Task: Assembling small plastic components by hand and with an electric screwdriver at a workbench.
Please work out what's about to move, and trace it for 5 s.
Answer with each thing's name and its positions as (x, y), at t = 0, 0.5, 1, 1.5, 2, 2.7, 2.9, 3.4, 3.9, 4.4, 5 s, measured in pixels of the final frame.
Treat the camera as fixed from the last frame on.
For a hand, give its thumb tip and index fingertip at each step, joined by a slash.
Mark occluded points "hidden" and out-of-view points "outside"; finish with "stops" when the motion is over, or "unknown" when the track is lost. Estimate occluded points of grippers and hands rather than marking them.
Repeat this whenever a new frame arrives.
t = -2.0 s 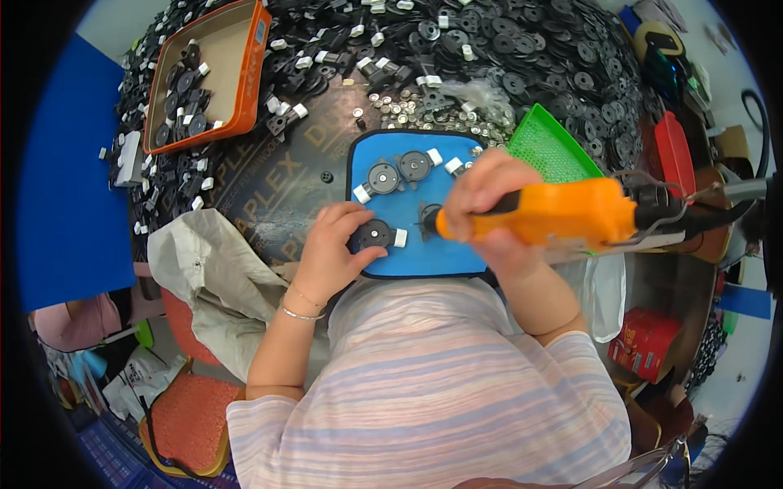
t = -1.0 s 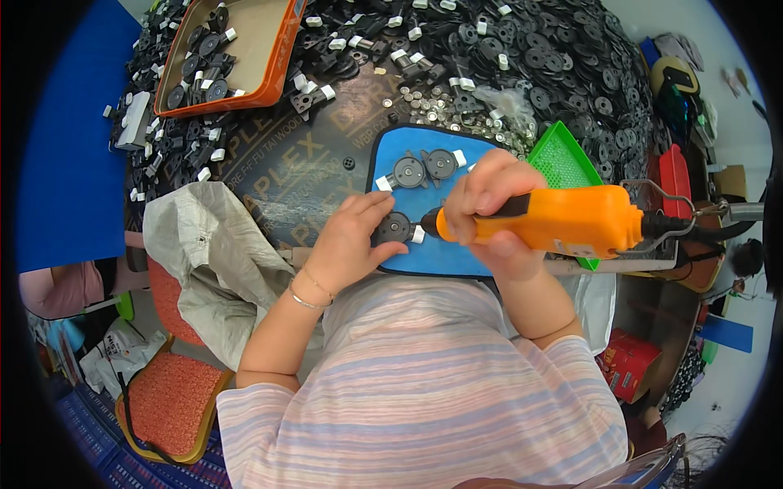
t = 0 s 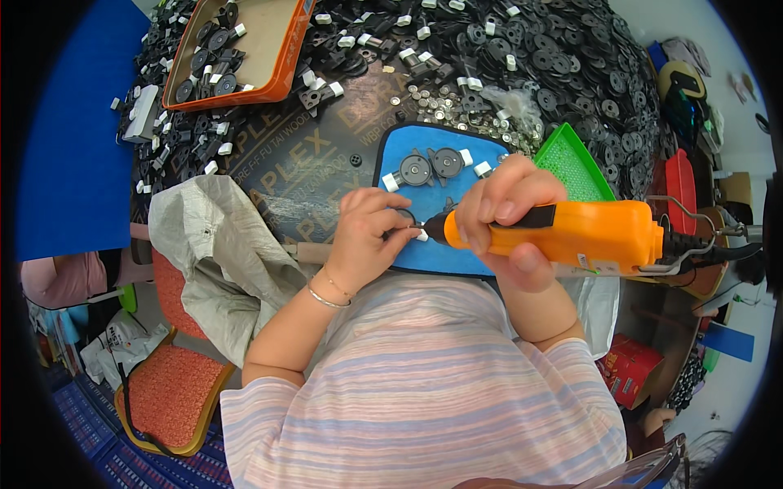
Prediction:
orange electric screwdriver: (553, 232) (527, 226) (522, 229) (507, 234) (533, 225) (656, 252) (648, 241) (642, 242) (643, 241) (665, 272) (641, 254)
black round component with white tab: (400, 225) (399, 225) (399, 226) (399, 225) (398, 226) (519, 268) (539, 259) (543, 243) (546, 244) (543, 244) (537, 244)
black round component with white tab: hidden hidden hidden hidden hidden (512, 224) (512, 224) (508, 213) (500, 205) stops
left hand: (411, 234)/(408, 226) (402, 245)/(400, 206) (403, 243)/(400, 208) (402, 242)/(400, 209) (400, 245)/(400, 212) (490, 270)/(520, 258) (513, 265)/(542, 250) (517, 263)/(537, 223) (523, 271)/(537, 230) (521, 261)/(531, 223) (522, 259)/(528, 228)
right hand: (514, 262)/(501, 211) (458, 250)/(459, 211) (456, 249)/(457, 216) (430, 251)/(437, 223) (479, 283)/(459, 234) (646, 247)/(654, 220) (625, 225)/(638, 214) (611, 222)/(629, 213) (609, 222)/(632, 210) (646, 268)/(643, 234) (607, 250)/(609, 228)

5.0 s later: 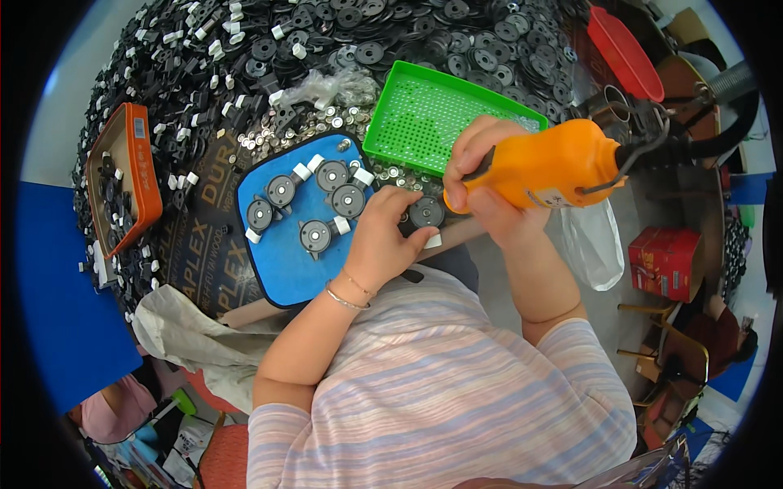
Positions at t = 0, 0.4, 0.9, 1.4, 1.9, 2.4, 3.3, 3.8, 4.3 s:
orange electric screwdriver: (535, 170) (527, 149) (529, 113) (522, 110) (547, 163) (494, 169) (553, 122) (548, 116) (584, 143)
black round component with white tab: (347, 200) (347, 200) (347, 200) (347, 200) (347, 200) (347, 200) (350, 202) (386, 239) (387, 231)
left hand: (431, 234)/(420, 197) (430, 234)/(420, 199) (431, 234)/(419, 198) (432, 234)/(419, 197) (433, 233)/(422, 196) (430, 232)/(424, 199) (340, 225)/(344, 181) (388, 258)/(376, 223) (397, 249)/(381, 212)
right hand: (456, 200)/(460, 161) (472, 185)/(468, 144) (474, 121)/(479, 98) (468, 118)/(473, 97) (495, 194)/(477, 152) (409, 219)/(418, 178) (500, 129)/(504, 102) (498, 119)/(503, 96) (555, 151)/(539, 110)

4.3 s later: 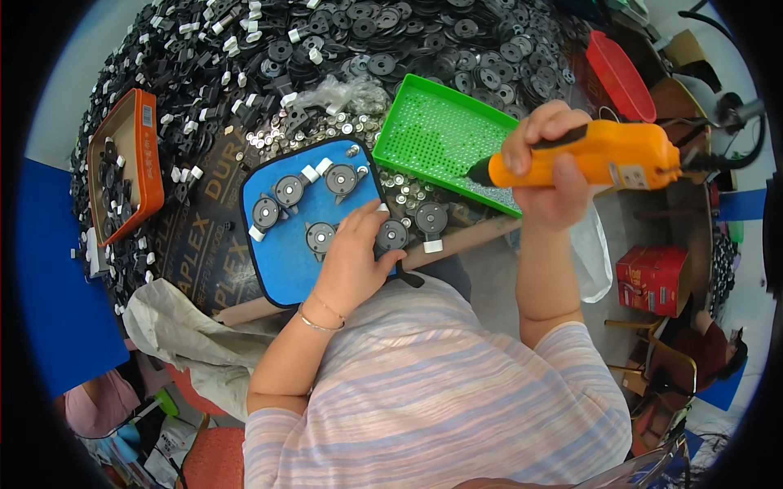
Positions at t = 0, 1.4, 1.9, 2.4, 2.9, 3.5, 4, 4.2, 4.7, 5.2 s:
orange electric screwdriver: (581, 158) (561, 139) (550, 130) (552, 125) (497, 220) (462, 227) (570, 135) (558, 143) (552, 144) (554, 171)
left hand: (398, 255)/(384, 218) (403, 255)/(390, 219) (403, 255)/(389, 221) (404, 254)/(390, 220) (403, 252)/(392, 217) (404, 249)/(394, 214) (405, 254)/(391, 220) (404, 254)/(390, 220) (403, 254)/(388, 219) (338, 253)/(313, 218)
right hand: (556, 164)/(543, 128) (520, 135)/(532, 117) (506, 128)/(518, 111) (514, 123)/(522, 105) (436, 270)/(427, 220) (411, 290)/(392, 241) (540, 140)/(539, 115) (525, 147)/(526, 122) (514, 152)/(511, 129) (549, 193)/(518, 143)

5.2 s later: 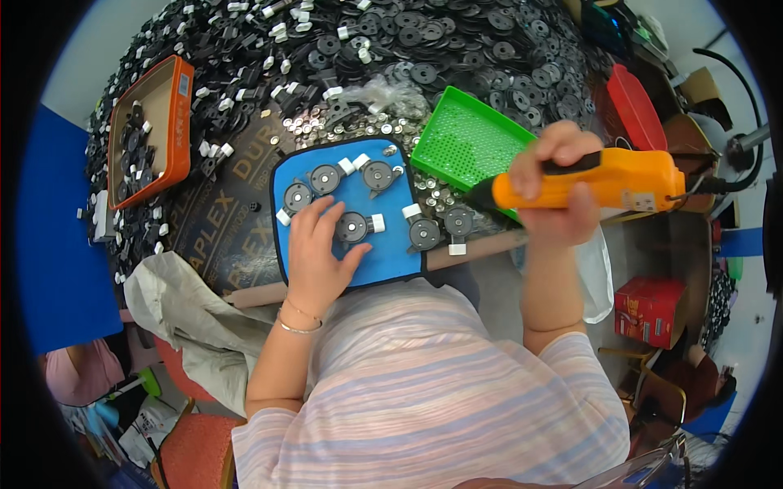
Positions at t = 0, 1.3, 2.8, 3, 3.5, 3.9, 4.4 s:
orange electric screwdriver: (585, 182) (521, 149) (542, 106) (556, 135) (452, 192) (438, 199) (569, 124)
black round component with white tab: (351, 227) (378, 222) (376, 222) (378, 221) (376, 222) (373, 222) (389, 236)
left hand: (362, 247)/(344, 209) (391, 238)/(374, 210) (390, 239)/(371, 211) (391, 238)/(373, 207) (389, 236)/(377, 204) (388, 231)/(378, 206) (391, 224)/(375, 183)
right hand: (580, 200)/(556, 156) (477, 182)/(451, 135) (508, 91)/(515, 83) (536, 135)/(518, 110) (386, 230)/(385, 194) (364, 242)/(364, 207) (539, 114)/(543, 100)

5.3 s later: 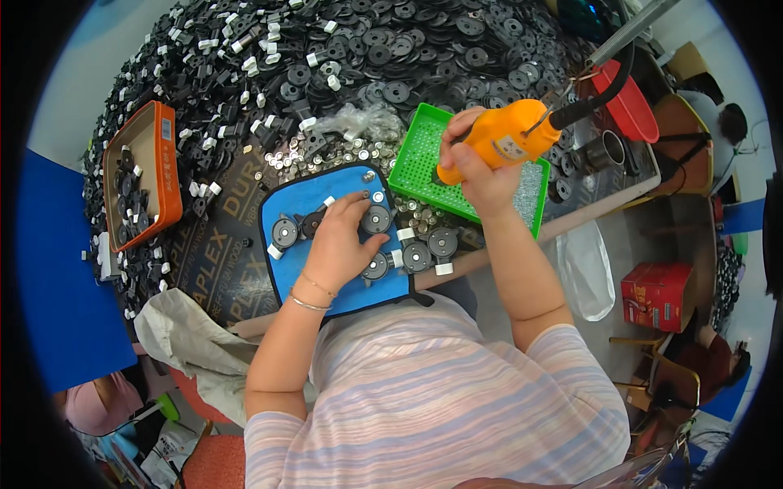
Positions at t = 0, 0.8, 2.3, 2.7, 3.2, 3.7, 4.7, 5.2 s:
orange electric screwdriver: (499, 139) (468, 162) (503, 144) (499, 145) (487, 183) (429, 195) (529, 155) (528, 147)
right hand: (451, 150)/(455, 129) (403, 192)/(405, 159) (455, 160)/(456, 139) (453, 163)/(454, 143) (427, 217)/(420, 179) (368, 236)/(371, 214) (484, 162)/(487, 141) (489, 154)/(493, 137)

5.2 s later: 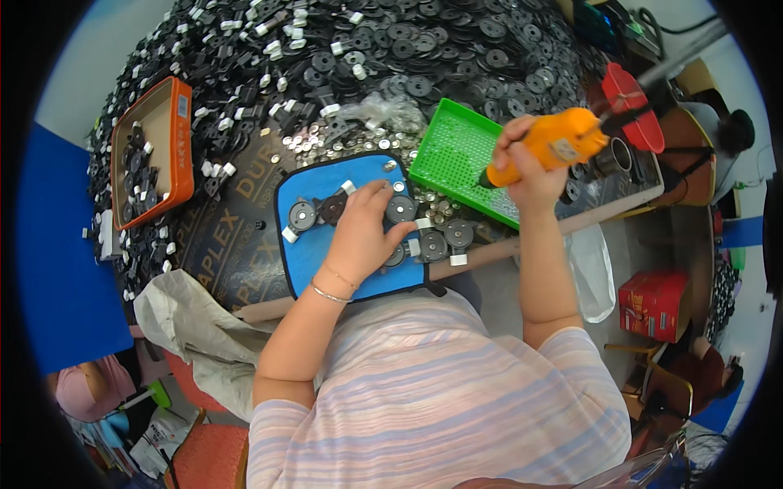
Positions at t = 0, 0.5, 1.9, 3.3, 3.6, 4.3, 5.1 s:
orange electric screwdriver: (548, 145) (500, 155) (359, 175) (511, 99) (510, 97) (408, 188) (437, 195)
black round component with white tab: (333, 209) (340, 206) (350, 222) (353, 222) stops
left hand: (406, 227)/(389, 188) (347, 224)/(337, 190) (366, 237)/(355, 208) (366, 242)/(346, 211) (366, 243)/(347, 213) (371, 240)/(353, 208) (370, 241)/(353, 209)
right hand: (512, 150)/(515, 134) (455, 175)/(447, 141) (316, 222)/(316, 197) (475, 92)/(486, 83) (473, 90)/(484, 81) (345, 231)/(347, 202) (383, 249)/(370, 218)

